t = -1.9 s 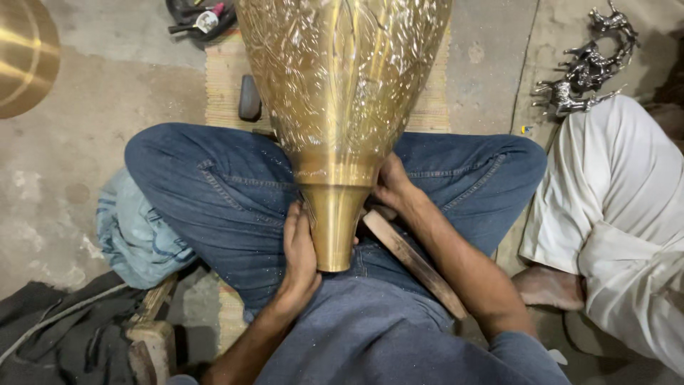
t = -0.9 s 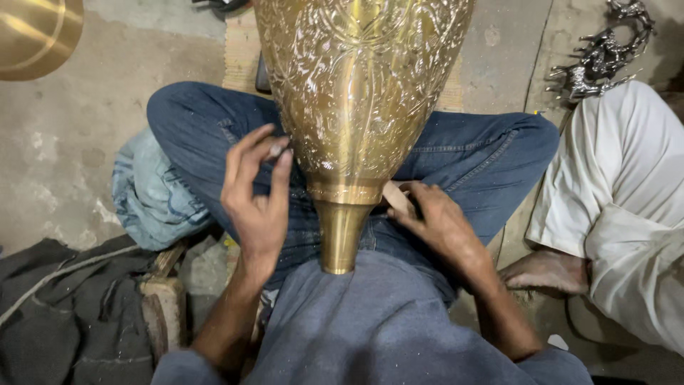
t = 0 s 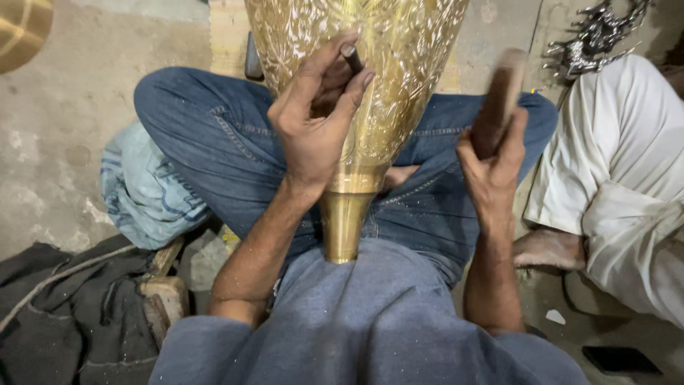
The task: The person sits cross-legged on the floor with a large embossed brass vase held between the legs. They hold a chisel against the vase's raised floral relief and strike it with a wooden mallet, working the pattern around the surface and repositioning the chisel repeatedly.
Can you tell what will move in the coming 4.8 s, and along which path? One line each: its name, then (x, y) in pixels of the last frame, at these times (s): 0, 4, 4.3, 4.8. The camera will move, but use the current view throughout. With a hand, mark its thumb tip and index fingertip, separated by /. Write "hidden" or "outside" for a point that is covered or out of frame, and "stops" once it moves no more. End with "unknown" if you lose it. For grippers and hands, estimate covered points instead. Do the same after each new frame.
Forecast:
wooden stick mallet: (497, 109) hidden (430, 2) outside

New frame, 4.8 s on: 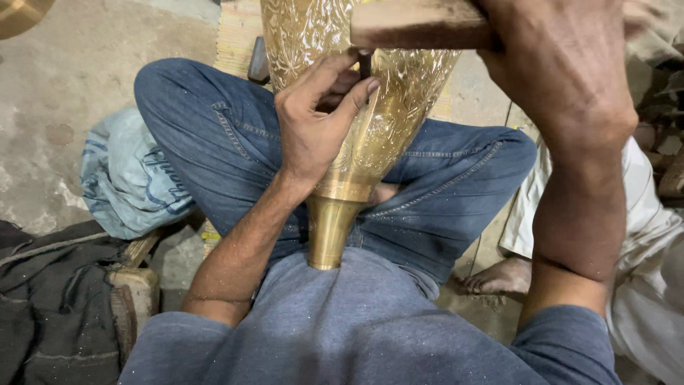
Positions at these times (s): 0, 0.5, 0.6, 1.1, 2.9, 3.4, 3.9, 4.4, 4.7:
small dark metal chisel: (366, 66) (368, 67) (367, 64) (370, 67) (376, 78) (377, 62) (377, 67) (378, 64) (377, 74)
wooden stick mallet: (444, 26) (439, 31) (450, 11) (439, 33) (441, 44) (464, 43) (488, 41) (513, 39) (445, 47)
left hand: (373, 86)/(364, 51) (374, 84)/(366, 56) (373, 85)/(366, 54) (374, 87)/(368, 51) (377, 92)/(372, 63) (378, 86)/(371, 55) (377, 89)/(369, 66) (379, 85)/(374, 53) (380, 88)/(375, 56)
right hand: (492, 25)/(496, 9) (477, 31)/(484, 12) (473, 31)/(482, 6) (472, 40)/(485, 10) (485, 49)/(497, 38) (486, 49)/(492, 44) (493, 45)/(503, 37) (484, 44)/(500, 35) (483, 59)/(502, 37)

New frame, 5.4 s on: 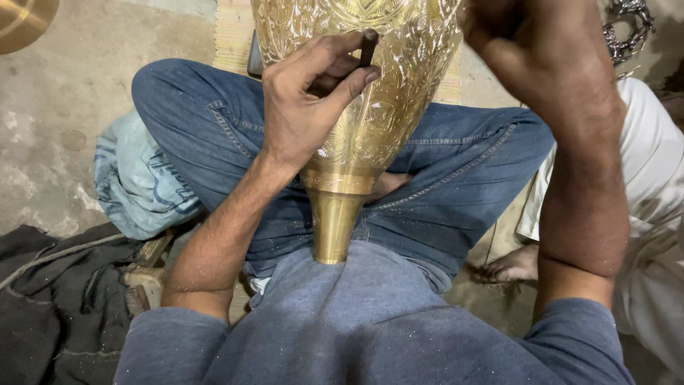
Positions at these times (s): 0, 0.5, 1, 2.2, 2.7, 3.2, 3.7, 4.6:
small dark metal chisel: (368, 51) (367, 51) (367, 48) (366, 41) (368, 43) (366, 42) (364, 50) (328, 53)
wooden stick mallet: (437, 22) (437, 20) (434, 17) (502, 14) (480, 15) (458, 17) (437, 18) outside
left hand: (369, 73)/(363, 39) (370, 70)/(362, 35) (370, 69)/(363, 38) (366, 64)/(359, 30) (371, 67)/(362, 33) (369, 66)/(362, 33) (370, 67)/(363, 31) (343, 70)/(321, 39)
right hand: (477, 35)/(490, 14) (474, 40)/(486, 9) (472, 32)/(488, 2) (484, 17)/outside (479, 37)/(499, 9) (476, 27)/outside (480, 28)/(494, 5) outside

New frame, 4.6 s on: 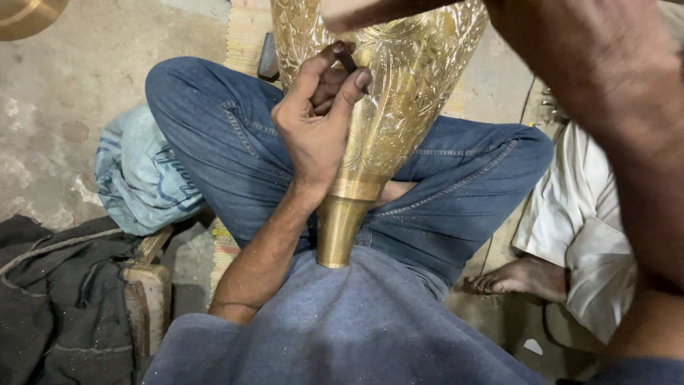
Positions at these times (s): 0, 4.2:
wooden stick mallet: (395, 11) (432, 12)
right hand: (489, 0)/outside (471, 23)/(487, 15)

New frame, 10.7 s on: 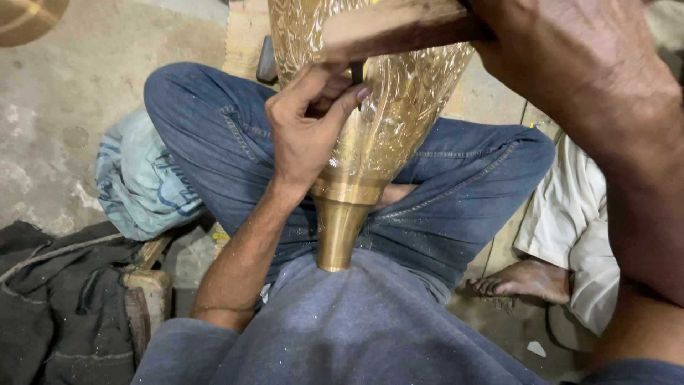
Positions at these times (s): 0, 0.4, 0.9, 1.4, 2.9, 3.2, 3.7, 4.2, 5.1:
large embossed brass vase: (379, 105) (379, 105) (369, 82) (372, 89) (382, 87) (364, 72) (363, 70) (388, 74) (389, 98)
small dark metal chisel: (357, 73) (327, 72) (317, 73) (319, 89) (331, 114) (334, 107) (336, 109) (364, 67) (367, 78)
wooden stick mallet: (417, 26) (434, 38) (452, 51) (455, 44) (445, 35) (461, 26) (468, 25) (458, 29) (434, 22)
left hand: (363, 91)/(352, 66) (336, 79)/(323, 50) (328, 84)/(312, 55) (331, 98)/(314, 71) (341, 117)/(328, 96) (342, 112)/(330, 90) (344, 115)/(333, 92) (371, 85)/(357, 54) (375, 95)/(361, 69)

